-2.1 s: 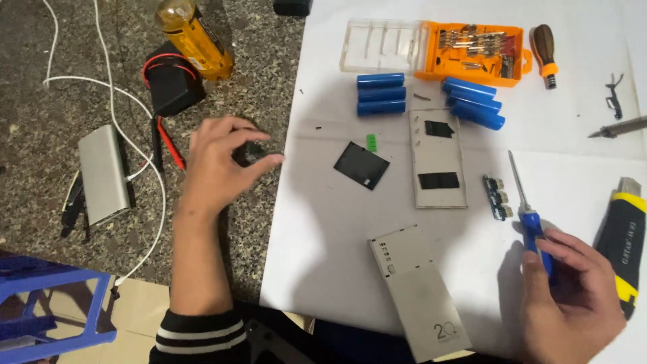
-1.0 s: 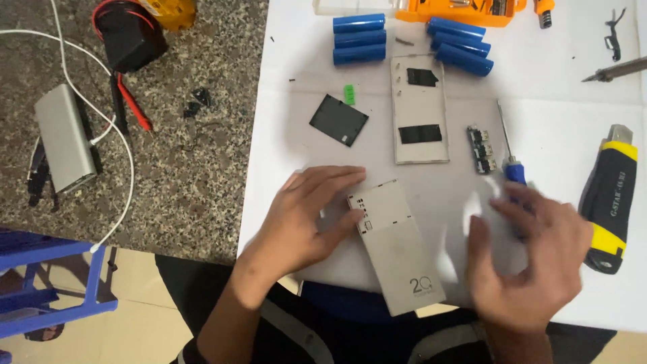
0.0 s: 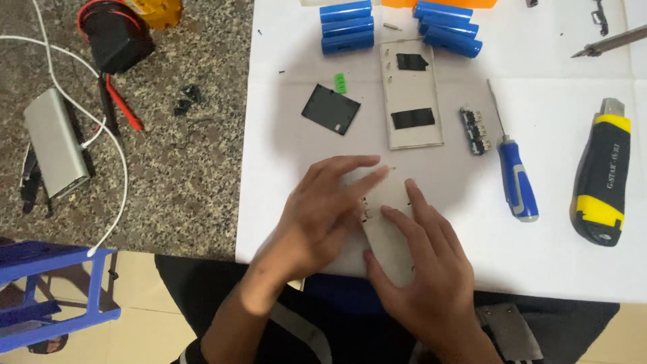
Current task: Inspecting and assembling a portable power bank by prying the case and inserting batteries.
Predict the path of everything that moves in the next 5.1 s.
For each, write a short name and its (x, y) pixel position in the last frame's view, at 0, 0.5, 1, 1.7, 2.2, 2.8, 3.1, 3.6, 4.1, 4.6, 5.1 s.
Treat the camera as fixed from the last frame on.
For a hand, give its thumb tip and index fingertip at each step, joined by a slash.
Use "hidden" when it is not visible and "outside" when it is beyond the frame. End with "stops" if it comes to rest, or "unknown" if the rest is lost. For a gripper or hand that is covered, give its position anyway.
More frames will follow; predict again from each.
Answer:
white power bank case shell: (391, 231) (398, 233) (357, 241) (352, 238) (349, 237) (350, 237) (349, 236) (375, 226) (370, 221) (369, 225) (362, 226)
left hand: (352, 205)/(383, 171) (361, 208)/(355, 149) (342, 185)/(348, 163) (338, 187)/(345, 169) (334, 190)/(336, 160) (335, 186)/(330, 162) (335, 187)/(323, 175) (336, 185)/(332, 155) (341, 181)/(341, 153) (340, 178)/(342, 148) (339, 176)/(340, 154)
right hand: (370, 249)/(386, 211) (431, 237)/(393, 191) (367, 210)/(363, 207) (374, 211)/(367, 211) (368, 208)/(363, 214) (351, 225)/(364, 210) (350, 226)/(367, 211) (372, 214)/(402, 180) (382, 218)/(407, 178) (380, 216)/(401, 176) (372, 225)/(400, 185)

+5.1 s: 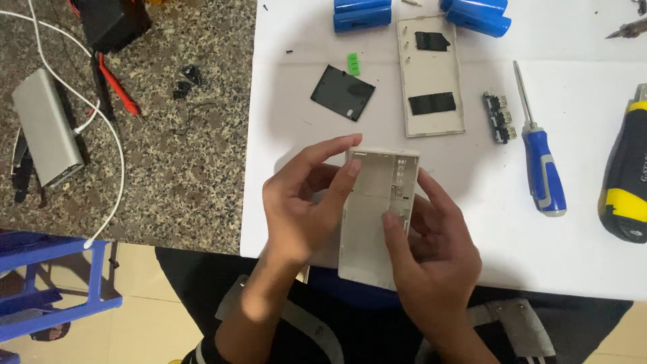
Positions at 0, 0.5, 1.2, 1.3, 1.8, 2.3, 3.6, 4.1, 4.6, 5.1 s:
white power bank case shell: (376, 218) (375, 225) (407, 243) (410, 242) (420, 241) (406, 227) (396, 216) (393, 218) (389, 224) (393, 227)
left hand: (354, 165)/(354, 140) (349, 164)/(349, 160) (348, 161)/(354, 159) (348, 161)/(355, 160) (348, 162)/(356, 157) (351, 165)/(367, 157) (402, 222)/(368, 154) (381, 201)/(368, 155) (361, 172)/(362, 163) (350, 167)/(353, 143)
right hand: (388, 218)/(419, 174) (385, 227)/(417, 184) (417, 219)/(413, 177) (423, 214)/(413, 175) (437, 204)/(421, 176) (426, 210)/(434, 159) (417, 216)/(443, 166) (412, 216)/(441, 165) (410, 217)/(433, 168) (417, 214)/(440, 164)

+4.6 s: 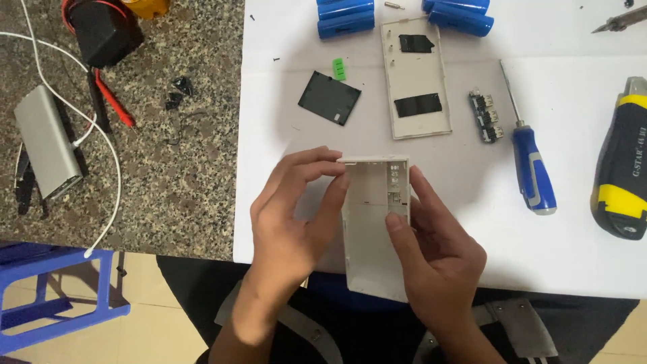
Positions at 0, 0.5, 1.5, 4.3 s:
white power bank case shell: (376, 227) (382, 230) (344, 235) (333, 171)
left hand: (341, 177)/(340, 168) (330, 173)/(333, 149) (323, 169)/(326, 158) (244, 28)/outside
right hand: (393, 220)/(415, 170) (400, 216)/(422, 166) (414, 208)/(386, 181) unknown

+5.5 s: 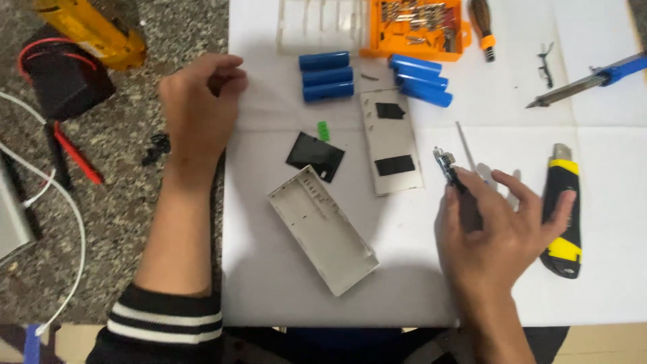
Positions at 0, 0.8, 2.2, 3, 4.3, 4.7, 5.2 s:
white power bank case shell: (323, 231) (325, 232) (335, 259) stops
USB circuit board: (449, 170) (449, 174) (443, 180) (445, 180) (448, 174) (446, 173) (447, 188)
small green strip: (323, 130) (323, 130) (319, 129) (314, 125) hidden (304, 132) (307, 132)
black plastic panel: (315, 156) (315, 156) (315, 156) (315, 156) (324, 145) (330, 144) (330, 144)
left hand: (241, 77)/(240, 63) (298, 198)/(310, 162) (327, 158)/(331, 123) (313, 136)/(322, 103) (330, 163)/(334, 113) (303, 151)/(319, 96) (307, 147)/(315, 94)
right hand: (455, 188)/(462, 171) (472, 187)/(464, 192) (462, 188)/(466, 202) (464, 189)/(471, 198) (466, 187)/(472, 190) (463, 184)/(466, 188) (429, 215)/(437, 211)

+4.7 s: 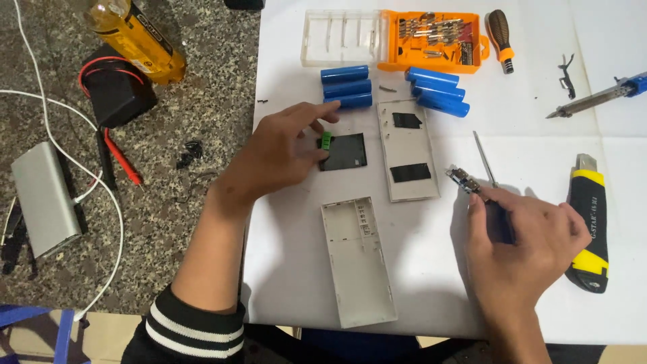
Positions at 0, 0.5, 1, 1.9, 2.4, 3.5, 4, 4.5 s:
white power bank case shell: (359, 262) (359, 262) (362, 261) (362, 269) (362, 269) (362, 256) (363, 256) (359, 239)
USB circuit board: (464, 181) (465, 195) stops
small green strip: (326, 141) (328, 141) (336, 128) (422, 250) (431, 253) hidden (439, 251) (433, 245)
left hand: (324, 158)/(340, 106) (327, 155)/(337, 105) (336, 142)/(343, 100) (427, 262)/(445, 232) (429, 266)/(444, 239) (374, 210)/(377, 198) (374, 209)/(381, 198) (370, 179)/(389, 172)
right hand: (482, 193)/(485, 197) (446, 221)/(454, 217) (345, 304)/(375, 247) (432, 262)/(443, 237) (431, 259)/(445, 242) (429, 251)/(430, 248) (429, 250)/(426, 240) (431, 247)/(423, 234)

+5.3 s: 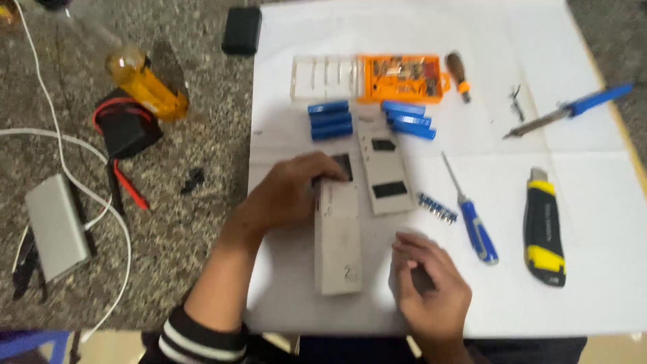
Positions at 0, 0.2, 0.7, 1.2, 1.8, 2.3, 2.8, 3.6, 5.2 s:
white power bank case shell: (339, 236) (336, 237) (332, 246) (312, 228) (260, 127) stops
small green strip: (406, 255) (406, 256) (406, 259) (406, 262) (399, 269) (556, 205) (582, 198) (586, 201) (590, 209)
pair of blue batteries: (331, 125) (331, 125) (331, 125) (331, 125) (331, 125) (341, 126) (340, 122) (334, 126) (381, 240)
left hand: (330, 192)/(343, 182) (316, 190)/(343, 177) (333, 197)/(340, 174) (327, 269)/(313, 224) (327, 150)/(321, 115) (346, 140)/(346, 105) (336, 139)/(346, 112) (310, 143)/(348, 128) (365, 233)/(376, 226)
right hand: (405, 258)/(393, 251) (401, 260)/(393, 252) (400, 260)/(400, 251) (404, 265)/(405, 256) (406, 266)/(403, 263) (564, 207)/(579, 201) (593, 198)/(596, 192) (597, 204)/(594, 193) unknown

